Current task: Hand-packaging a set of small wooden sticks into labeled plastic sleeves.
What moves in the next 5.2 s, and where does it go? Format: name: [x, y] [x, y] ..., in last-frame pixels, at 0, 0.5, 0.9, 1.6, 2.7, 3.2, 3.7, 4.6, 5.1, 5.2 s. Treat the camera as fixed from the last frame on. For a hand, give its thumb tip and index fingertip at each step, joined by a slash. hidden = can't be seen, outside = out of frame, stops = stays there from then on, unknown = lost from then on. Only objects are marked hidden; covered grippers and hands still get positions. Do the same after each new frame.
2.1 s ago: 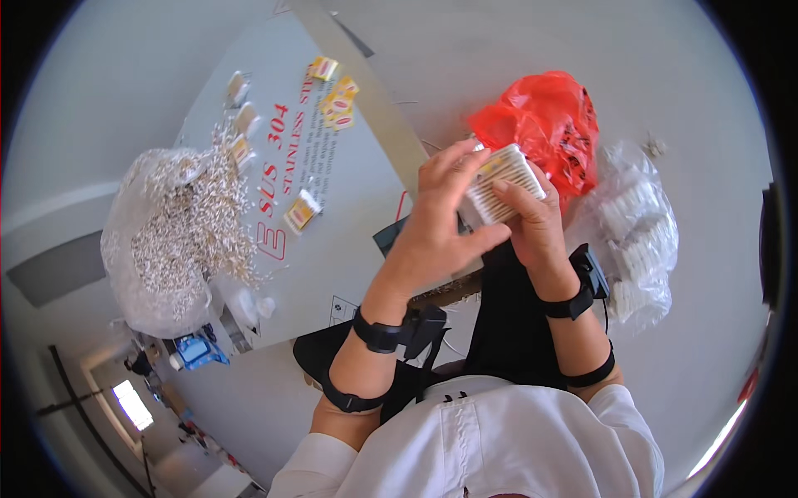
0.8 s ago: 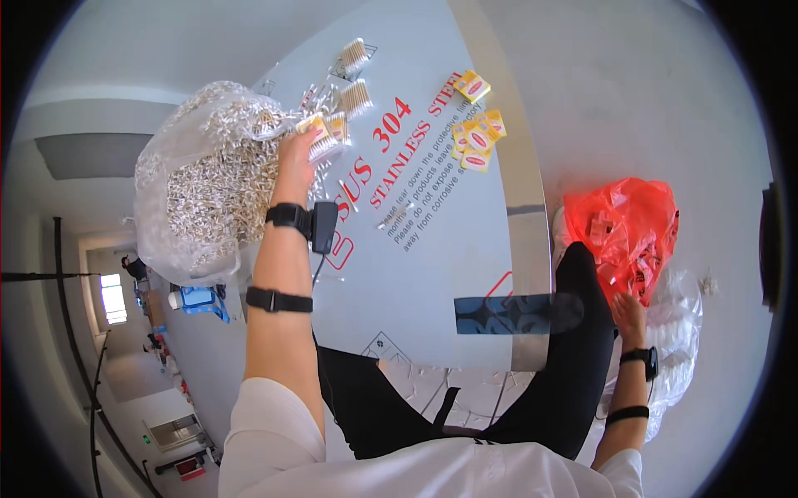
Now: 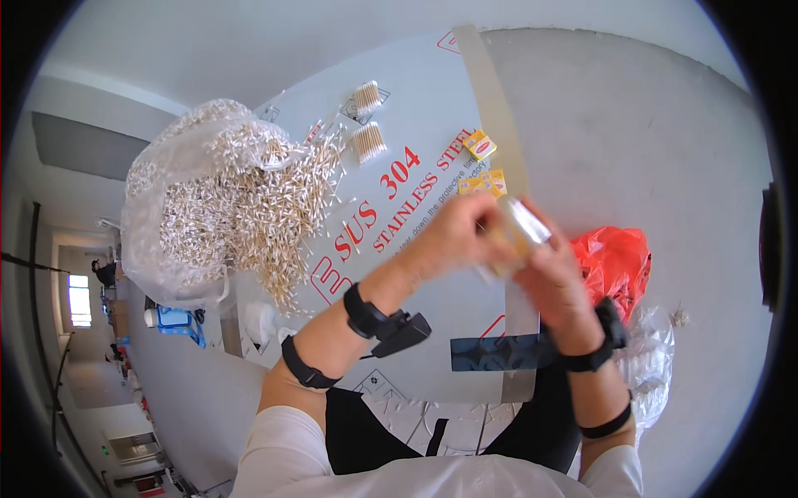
labeled sleeve of cotton swabs: [516, 233] [525, 266] [526, 261] [550, 286] [578, 317] hidden hidden hidden hidden hidden
labeled sleeve of cotton swabs: [525, 224] [520, 275] [516, 273] [536, 292] hidden hidden hidden hidden hidden hidden
labeled sleeve of cotton swabs: [368, 142] [365, 129] [377, 101] [371, 103] hidden hidden hidden hidden hidden hidden
thick stack of yellow labels: [480, 146] [480, 146] [480, 146] [480, 146] [480, 146] [480, 146] [480, 146] [476, 144] [513, 216] [528, 245]
left hand: [493, 233]/[481, 214] [379, 122]/[362, 122] [383, 109]/[370, 101] [377, 98]/[369, 97] [537, 383]/[551, 352] [517, 410]/[530, 385] [435, 372]/[431, 358] [428, 343]/[425, 340] [462, 281]/[453, 257] [477, 261]/[465, 223]
right hand: [544, 241]/[528, 215] [538, 263]/[529, 247] [533, 264]/[522, 243] [554, 292]/[547, 267] [583, 298]/[582, 295] [626, 306]/[623, 303] [530, 216]/[532, 207] [484, 146]/[486, 122] [506, 224]/[516, 202] [518, 253]/[528, 231]

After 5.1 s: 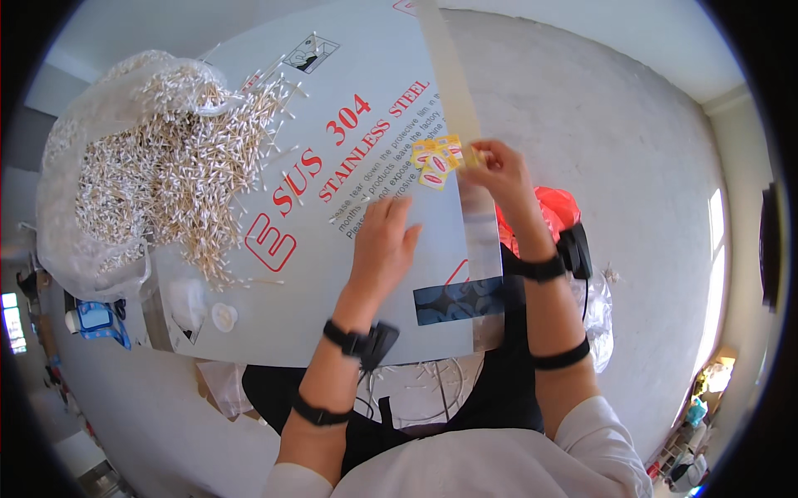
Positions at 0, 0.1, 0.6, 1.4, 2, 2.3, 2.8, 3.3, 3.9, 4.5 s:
thick stack of yellow labels: [473, 158] [490, 185] [516, 198] [503, 203] [501, 203] [503, 203] [500, 202] [502, 203] [468, 278] [432, 373]
yellow paper label: hidden hidden [421, 172] [402, 133] stops
yellow paper label: hidden hidden [444, 168] [444, 168] [451, 147] stops
yellow paper label: hidden hidden hidden hidden [425, 179] [426, 177] [415, 174] [402, 154] [410, 158] [410, 158]
left hand: [416, 229]/[407, 204] [430, 208]/[418, 169] [413, 194]/[410, 161] [395, 153]/[386, 123] [432, 155]/[424, 123] [412, 191]/[403, 170] [409, 169]/[399, 165] [390, 147]/[379, 144] [410, 283]/[401, 281] [211, 307]/[210, 303]
right hand: [461, 169]/[468, 150] [476, 196]/[482, 177] [500, 204]/[507, 191] [486, 211]/[497, 194] [485, 211]/[496, 194] [484, 211]/[496, 194] [482, 210]/[494, 192] [483, 209]/[494, 191] [449, 295]/[453, 258] [434, 375]/[426, 347]

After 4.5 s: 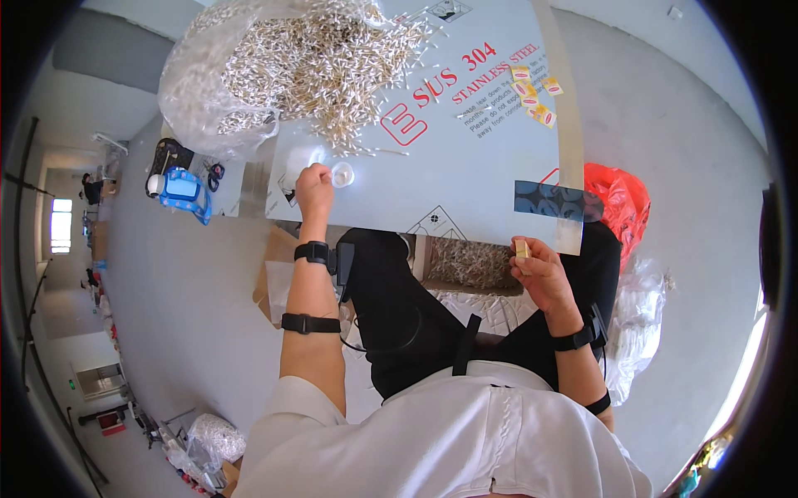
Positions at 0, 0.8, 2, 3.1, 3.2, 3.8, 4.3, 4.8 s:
thick stack of yellow labels: [521, 250] [526, 218] [528, 217] [536, 204] [537, 204] [531, 206] [531, 204] [519, 189]
left hand: [326, 175]/[326, 172] [419, 173]/[419, 170] [519, 225]/[521, 212] [527, 207]/[533, 202] [530, 205]/[533, 202] [521, 213]/[529, 204] [525, 202]/[524, 200] [513, 193]/[516, 192]
right hand: [520, 260]/[516, 238] [509, 236]/[523, 200] [514, 237]/[519, 208] [519, 218]/[529, 192] [519, 217]/[529, 191] [518, 224]/[526, 196] [518, 218]/[520, 194] [518, 202]/[519, 178]

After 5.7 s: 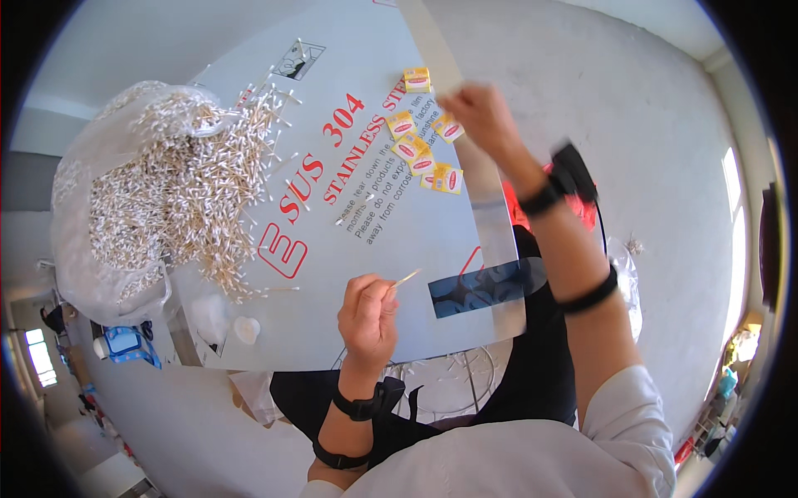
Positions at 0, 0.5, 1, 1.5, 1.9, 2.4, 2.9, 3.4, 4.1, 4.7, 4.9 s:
thin bunch of yellow labels: [405, 279] [454, 314] [508, 187] [481, 198] [491, 209] [491, 188] [479, 188] [488, 178] [480, 193] [478, 195] [468, 198]
yellow paper label: hidden hidden hidden hidden [488, 220] [428, 173] [437, 172] [448, 172] stops
yellow paper label: hidden hidden hidden hidden hidden hidden [484, 185] [433, 145] stops
left hand: [391, 290]/[390, 286] [439, 338]/[441, 323] [240, 325]/[238, 329] [402, 221]/[400, 221] [483, 210]/[476, 213] [424, 170]/[416, 173] [470, 182]/[464, 185] [421, 142]/[416, 149] [225, 337]/[225, 338] [224, 325]/[221, 326] [374, 217]/[368, 206]
right hand: [432, 110]/[447, 117] [448, 298]/[447, 296] [514, 176]/[507, 178] [482, 197]/[480, 193] [496, 208]/[489, 205] [496, 183]/[489, 184] [482, 183]/[477, 183] [495, 173]/[488, 174] [488, 189]/[477, 192] [483, 192]/[479, 192] [474, 195]/[470, 193]

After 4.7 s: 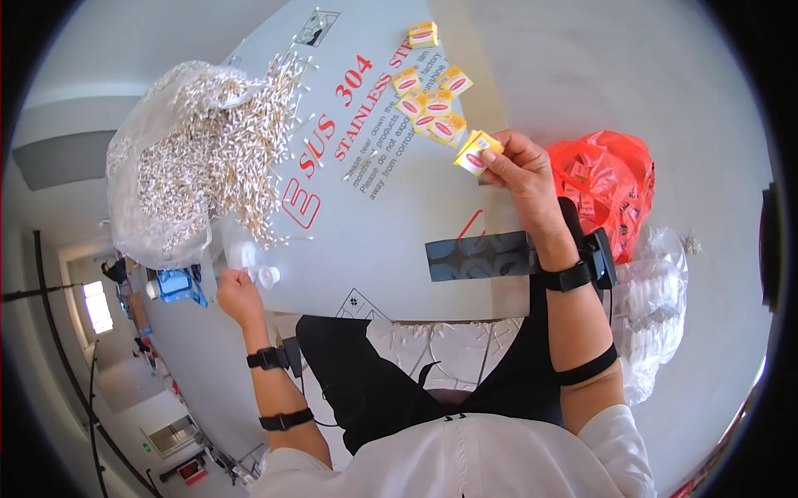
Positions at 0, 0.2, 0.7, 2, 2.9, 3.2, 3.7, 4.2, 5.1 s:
thin bunch of yellow labels: [478, 153] [465, 156] [472, 142] stops
yellow paper label: hidden hidden hidden hidden hidden [459, 119] [446, 110] stops
left hand: [245, 272]/[242, 273] [356, 174]/[356, 164] [441, 125]/[430, 131] [433, 100]/[426, 100] [437, 114]/[427, 119] [463, 119]/[457, 122] [444, 104]/[437, 106] stops
right hand: [483, 150]/[480, 149] [470, 152]/[468, 150] [479, 141]/[476, 139] [486, 133]/[480, 132] stops

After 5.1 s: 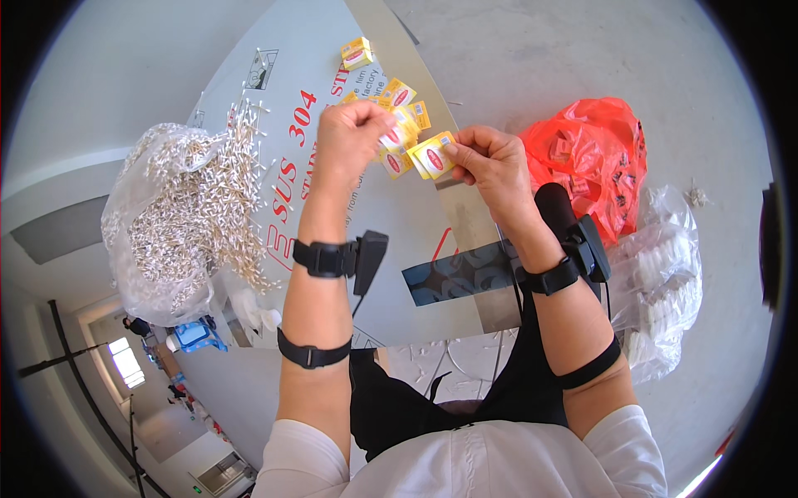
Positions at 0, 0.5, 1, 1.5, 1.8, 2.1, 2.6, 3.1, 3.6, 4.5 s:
thin bunch of yellow labels: [434, 154] [438, 154] [439, 151] [443, 146] [455, 139] [452, 142] [444, 150] [419, 154] [439, 132] [425, 124]
left hand: [397, 119]/[392, 124] [420, 146]/[414, 154] [399, 130]/[391, 142] [312, 187]/[310, 190] [253, 300]/[254, 300] [273, 315]/[272, 316] [254, 316]/[253, 316] [410, 152]/[403, 158] [402, 145]/[393, 151] [362, 96]/[356, 95]
right hand: [447, 144]/[445, 146] [448, 142]/[445, 145] [450, 140]/[448, 143] [456, 136]/[452, 137] [467, 130]/[463, 128] [465, 133]/[460, 130] [456, 137]/[452, 139] [432, 140]/[430, 144] [453, 121]/[449, 124] [438, 119]/[437, 125]

